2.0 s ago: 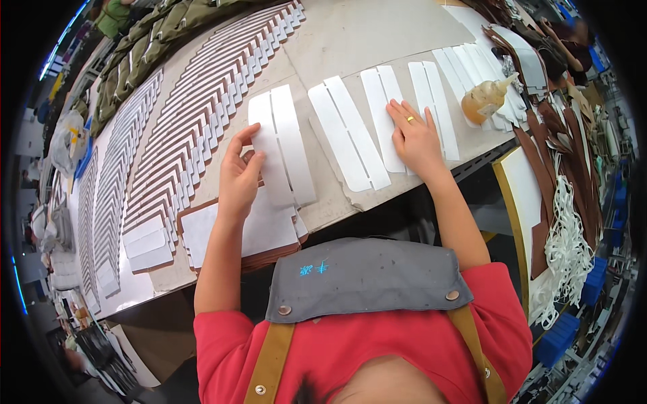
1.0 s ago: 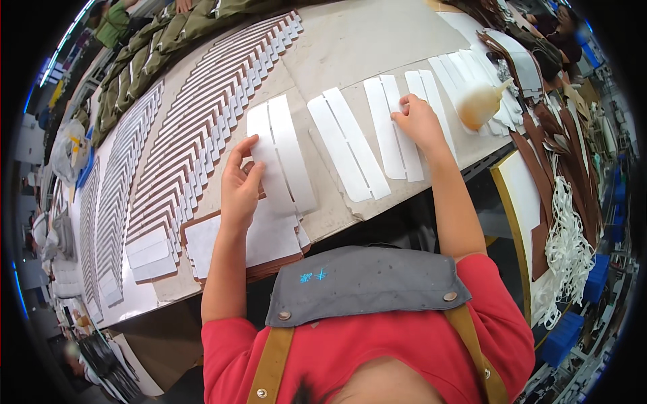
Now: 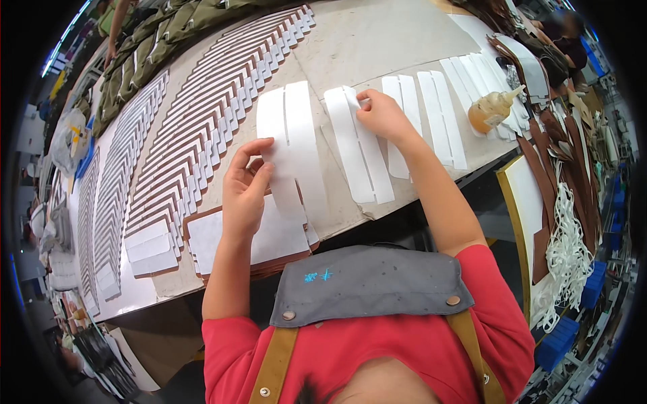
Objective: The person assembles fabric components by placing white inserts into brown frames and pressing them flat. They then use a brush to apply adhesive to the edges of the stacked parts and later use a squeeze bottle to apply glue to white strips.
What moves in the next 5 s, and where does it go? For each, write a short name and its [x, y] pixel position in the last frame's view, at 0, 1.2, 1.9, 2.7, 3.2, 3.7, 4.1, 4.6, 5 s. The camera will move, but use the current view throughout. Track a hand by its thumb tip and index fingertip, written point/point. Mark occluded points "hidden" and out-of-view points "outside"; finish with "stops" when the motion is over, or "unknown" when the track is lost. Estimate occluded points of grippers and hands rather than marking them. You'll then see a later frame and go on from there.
white slotted strip: [291, 149] [315, 158] stops
amber glue squeeze bottle: [490, 111] [490, 102] [367, 66] [347, 57] [331, 58] [331, 59] [338, 85] [354, 141] [354, 61]
left hand: [270, 164]/[270, 139] [296, 167]/[294, 157] [303, 177]/[297, 165] [299, 172]/[296, 160] stops
right hand: [361, 112]/[360, 98] [499, 112]/[492, 89] [380, 62]/[381, 53] [365, 51]/[361, 51] [337, 50]/[347, 49] [337, 49]/[347, 48] [345, 76]/[354, 74] [358, 136]/[366, 127] [366, 55]/[367, 56]

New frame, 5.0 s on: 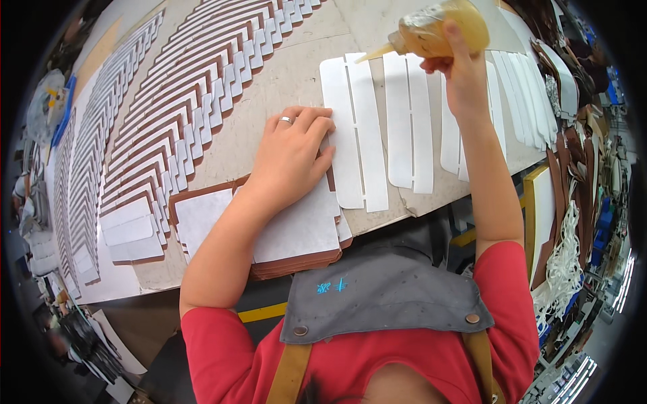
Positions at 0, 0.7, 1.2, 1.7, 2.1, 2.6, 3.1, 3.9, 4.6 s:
amber glue squeeze bottle: [441, 30] [421, 52] [427, 142] [474, 82] [420, 22] [435, 38] [443, 109] [442, 50] [468, 35]
left hand: [325, 148]/[327, 133] [326, 150]/[328, 132] [323, 147]/[327, 131] [324, 149]/[328, 133] [325, 149]/[330, 133] [325, 150]/[330, 134] [322, 150]/[328, 134] [322, 144]/[324, 135] [382, 167]/[387, 155]
right hand: [450, 28]/[437, 27] [425, 42]/[418, 44] [422, 161]/[429, 108] [479, 100]/[472, 62] [412, 21]/[433, 8] [437, 31]/[434, 31] [448, 107]/[445, 94] [445, 45]/[435, 44] [472, 29]/[461, 34]

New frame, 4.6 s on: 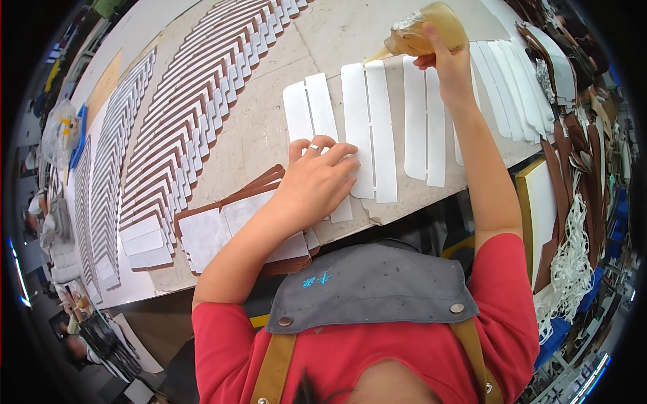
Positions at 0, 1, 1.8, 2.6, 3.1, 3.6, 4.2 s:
amber glue squeeze bottle: [426, 32] [422, 131] [429, 43] [435, 162] [440, 35] [444, 39] [450, 113]
right hand: [425, 25]/[421, 32] [434, 118]/[429, 111] [430, 36]/[429, 39] [416, 201]/[437, 124] [430, 38]/[451, 28] [439, 36]/[452, 35] [453, 111]/[451, 101]

